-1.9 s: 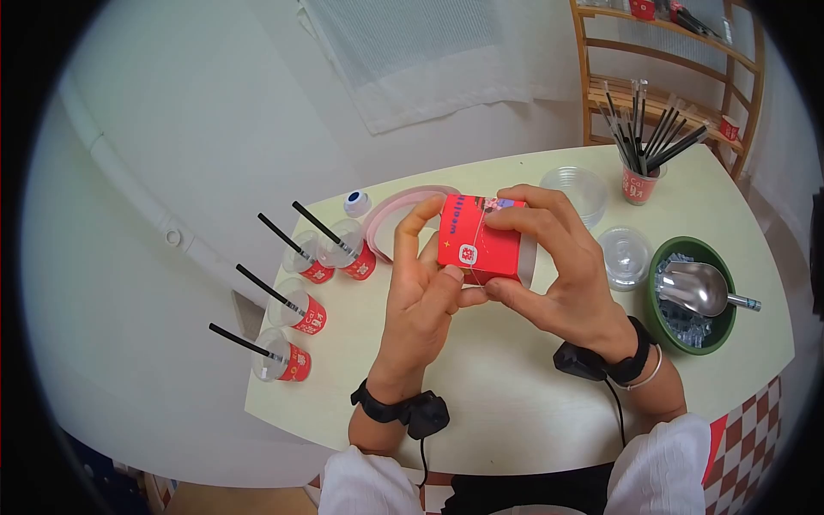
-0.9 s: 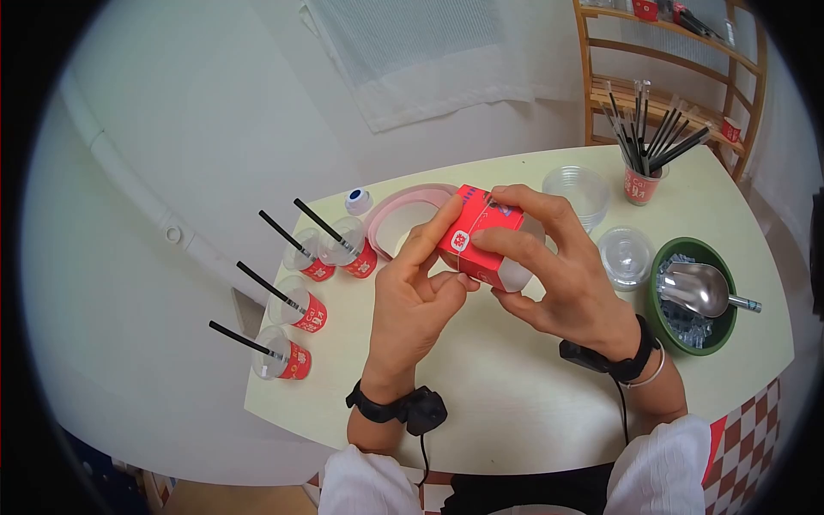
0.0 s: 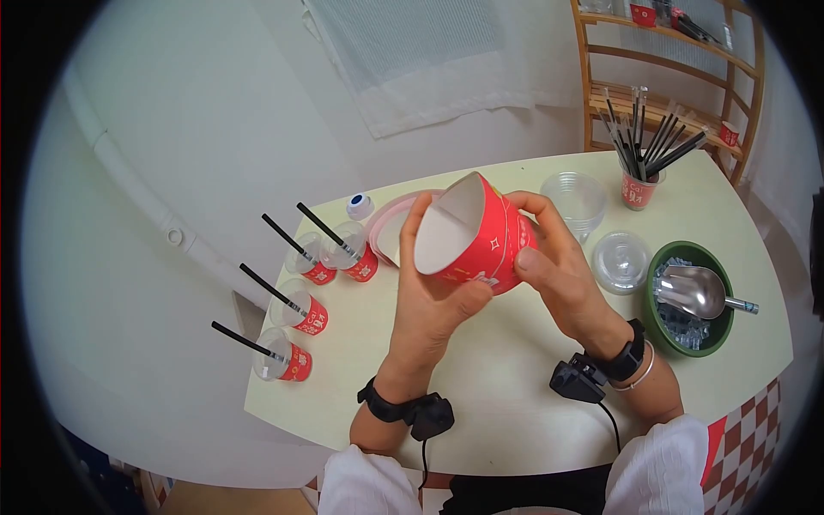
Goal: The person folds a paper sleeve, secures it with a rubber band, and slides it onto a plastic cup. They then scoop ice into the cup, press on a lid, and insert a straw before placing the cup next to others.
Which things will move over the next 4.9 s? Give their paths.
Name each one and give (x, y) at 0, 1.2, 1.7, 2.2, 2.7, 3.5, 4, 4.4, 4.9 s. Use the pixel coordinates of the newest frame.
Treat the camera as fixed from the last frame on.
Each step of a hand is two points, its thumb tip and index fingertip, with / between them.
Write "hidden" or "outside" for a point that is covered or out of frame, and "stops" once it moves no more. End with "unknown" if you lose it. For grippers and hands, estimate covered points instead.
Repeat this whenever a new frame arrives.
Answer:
red paper sleeve with 'Rich' print: (474, 234) (460, 243) (460, 238) (463, 265) (460, 275) (459, 282) (517, 338) (533, 319) (550, 328)
clear plastic cup: (573, 203) (583, 134) (521, 209) (502, 256) (490, 272) (484, 277) (547, 319) (547, 304) (566, 318)
metal ice scoop: (694, 291) (694, 291) (694, 291) (694, 291) (694, 291) (694, 291) (694, 291) (694, 291) (731, 287)
thin rubber band: (505, 239) (464, 277) (450, 262) (455, 263) (457, 300) (444, 283) hidden hidden hidden
left hand: (491, 287)/(429, 196) (421, 234)/(430, 201) (473, 281)/(434, 199) (457, 273)/(443, 228) (445, 259)/(446, 236) (426, 258)/(453, 236) (546, 375)/(518, 245) (544, 380)/(523, 240) (552, 388)/(552, 256)
right hand: (518, 249)/(498, 206) (632, 167)/(635, 162) (592, 231)/(581, 165) (549, 299)/(530, 171) (511, 333)/(516, 201) (494, 322)/(507, 203) (537, 383)/(545, 254) (735, 317)/(735, 296) (771, 281)/(766, 274)

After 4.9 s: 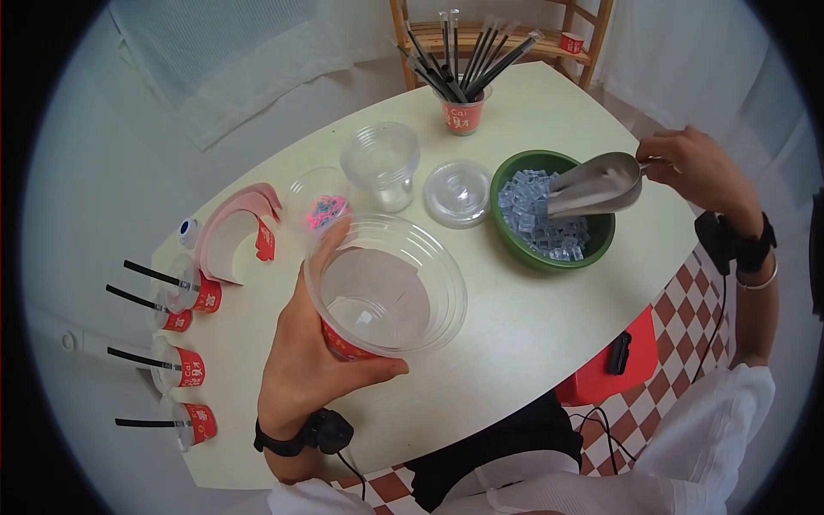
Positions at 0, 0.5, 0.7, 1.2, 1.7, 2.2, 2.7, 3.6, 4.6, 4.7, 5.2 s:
red paper sleeve with 'Rich' print: (367, 309) (356, 310) (354, 305) (460, 250) (490, 227) (489, 222) (488, 221) (487, 220) hidden hidden (487, 222)
clear plastic cup: (381, 291) (366, 290) (364, 284) (459, 224) (487, 207) (484, 204) (483, 203) (481, 202) hidden hidden (482, 203)
metal ice scoop: (600, 185) (604, 210) (578, 185) (576, 158) (590, 171) (585, 186) (577, 184) (576, 190) (570, 209) (570, 209) (562, 200)
scoopful of clear ice cubes: hidden hidden hidden hidden hidden hidden hidden (548, 211) (546, 228) (546, 227) (542, 203)
left hand: (404, 372)/(341, 225) (391, 374)/(321, 225) (392, 365)/(322, 220) (478, 237)/(441, 185) (501, 208)/(474, 182) (490, 199)/(477, 182) unknown
right hand: (653, 168)/(644, 162) (633, 168)/(632, 162) (626, 155)/(622, 149) (605, 145)/(612, 150) (632, 149)/(617, 138) (632, 170)/(617, 157) (622, 172)/(611, 163) (622, 179)/(610, 169) (615, 199)/(604, 190) (615, 199)/(605, 189) (613, 207)/(606, 197)

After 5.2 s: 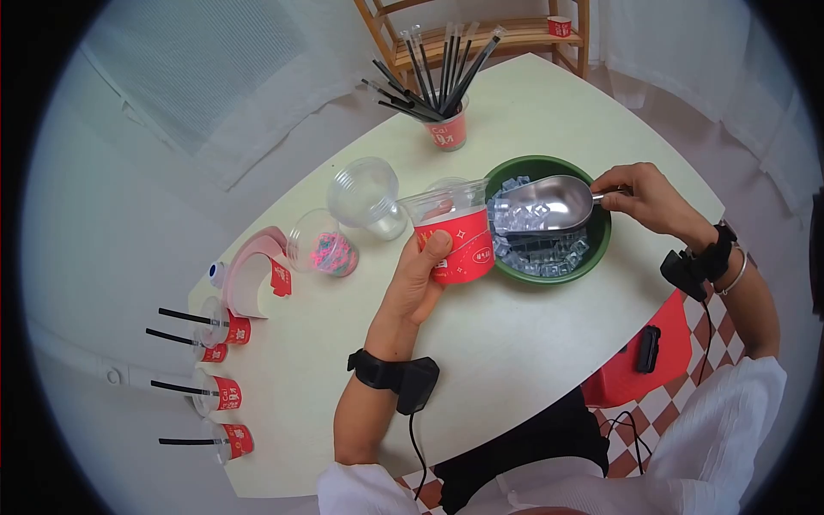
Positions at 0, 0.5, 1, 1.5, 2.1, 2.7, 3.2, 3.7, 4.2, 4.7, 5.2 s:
red paper sleeve with 'Rich' print: (458, 247) (431, 263) (448, 310) (433, 317) (429, 329) (399, 359) (401, 364) (398, 365) (387, 347) (371, 350) (375, 358)
clear plastic cup: (451, 229) (425, 240) (463, 289) (447, 295) (432, 326) (394, 347) (402, 349) (399, 348) (386, 332) (378, 337) (381, 347)
metal ice scoop: (548, 206) (535, 206) (509, 258) (511, 253) (543, 211) (523, 229) (503, 239) stops
clear plastic lid: (449, 208) (449, 208) (449, 208) (449, 208) (449, 208) (449, 208) (449, 208) (449, 214) (403, 219) (351, 324) (361, 344)
scoopful of clear ice cubes: (525, 214) (518, 214) (486, 276) (440, 298) (428, 332) (397, 361) (398, 362) (395, 360) (384, 344) (370, 339) hidden
left hand: (439, 227)/(451, 204) (432, 259)/(420, 211) (480, 336)/(436, 254) (467, 346)/(420, 262) (455, 371)/(411, 285) (406, 404)/(398, 311) (407, 404)/(407, 320) (404, 403)/(405, 319) (404, 384)/(377, 307) (405, 372)/(343, 301) (407, 385)/(354, 301)
right hand: (603, 206)/(595, 196) (592, 205)/(583, 193) (583, 237)/(565, 220) (585, 239)/(570, 221) (602, 207)/(594, 193) (545, 194)/(531, 189) (468, 184)/(472, 173) (464, 187)/(466, 178) (430, 176)/(417, 170) (399, 335)/(362, 337) (393, 399)/(370, 350)

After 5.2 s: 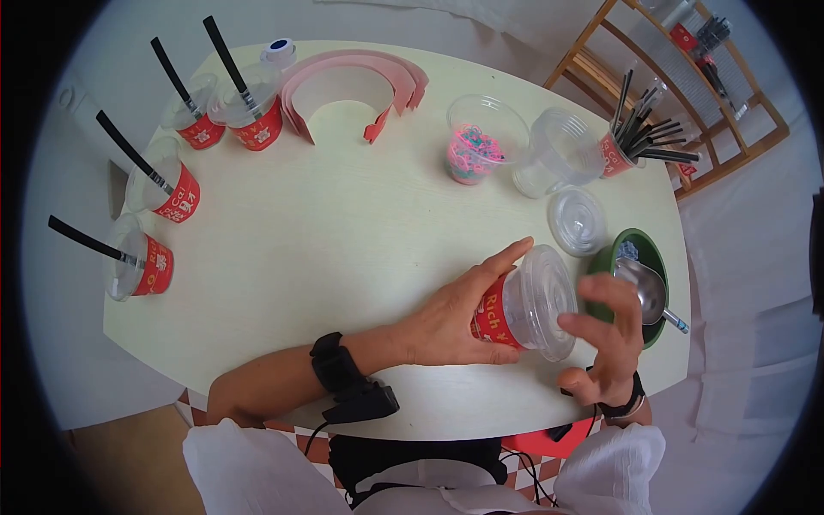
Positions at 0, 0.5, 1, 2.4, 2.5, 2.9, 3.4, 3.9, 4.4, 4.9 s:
red paper sleeve with 'Rich' print: (497, 312) (498, 315) (498, 318) (499, 344) (502, 340) (502, 335) (505, 309) (506, 306) (510, 299) (416, 247)
clear plastic cup: (519, 306) (515, 311) (513, 312) (513, 329) (521, 319) (521, 309) (518, 298) (515, 302) (515, 294) (401, 224)
clear plastic lid: (550, 303) (539, 300) (535, 298) (548, 318) (544, 293) (533, 289) (524, 293) (515, 299) (516, 292) (389, 210)
black straw: hidden hidden hidden hidden hidden (656, 141) (689, 284) (695, 268) (575, 248) (385, 143)
left hand: (514, 361)/(522, 238) (511, 359)/(517, 265) (511, 355)/(521, 271) (516, 339)/(524, 285) (509, 335)/(523, 280) (517, 359)/(525, 263) (506, 358)/(515, 242) (507, 359)/(506, 251) (496, 358)/(503, 247) (429, 289)/(374, 178)
right hand: (547, 381)/(558, 316) (558, 373)/(531, 262) (530, 363)/(517, 273) (561, 338)/(511, 262) (585, 288)/(554, 218) (641, 147)/(654, 139) (799, 302)/(781, 237) (731, 261)/(686, 217) unknown

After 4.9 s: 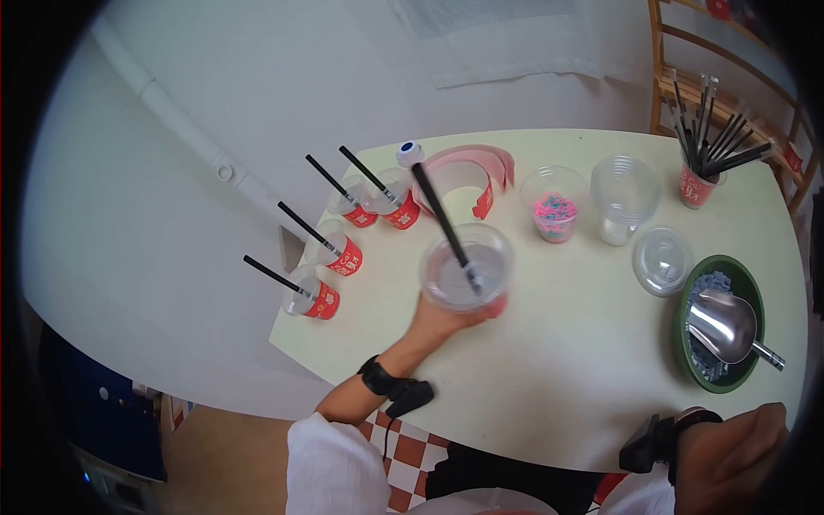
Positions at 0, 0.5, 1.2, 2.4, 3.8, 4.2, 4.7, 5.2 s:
red paper sleeve with 'Rich' print: (471, 286) (389, 273) (384, 262) (382, 253) stops
clear plastic cup: (467, 273) (377, 262) (371, 252) (369, 242) stops
clear plastic lid: (466, 265) (363, 255) (360, 245) (359, 237) stops
black straw: (445, 225) (336, 234) (338, 224) (337, 217) stops
left hand: (490, 318)/(461, 246) (393, 274)/(356, 253) (387, 269)/(349, 248) (370, 282)/(358, 272) (473, 203)/(470, 192) (473, 202)/(473, 191) (451, 181)/(454, 166) (386, 155)/(391, 127)

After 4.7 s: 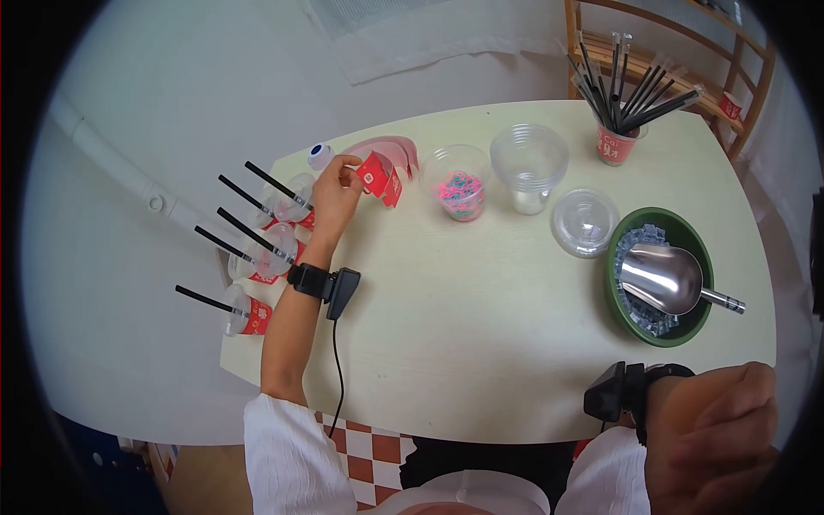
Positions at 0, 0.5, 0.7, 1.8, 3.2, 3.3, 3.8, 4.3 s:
red paper sleeve with purple label: (373, 178) (346, 162) (370, 210) (409, 307) (399, 220) (409, 216) (395, 203) (404, 209)
left hand: (353, 177)/(354, 162) (267, 168)/(271, 139) (243, 198)/(248, 154) (422, 304)/(453, 300) (423, 288)/(386, 149) (423, 278)/(378, 144) (390, 264)/(341, 139) (410, 281)/(395, 174)

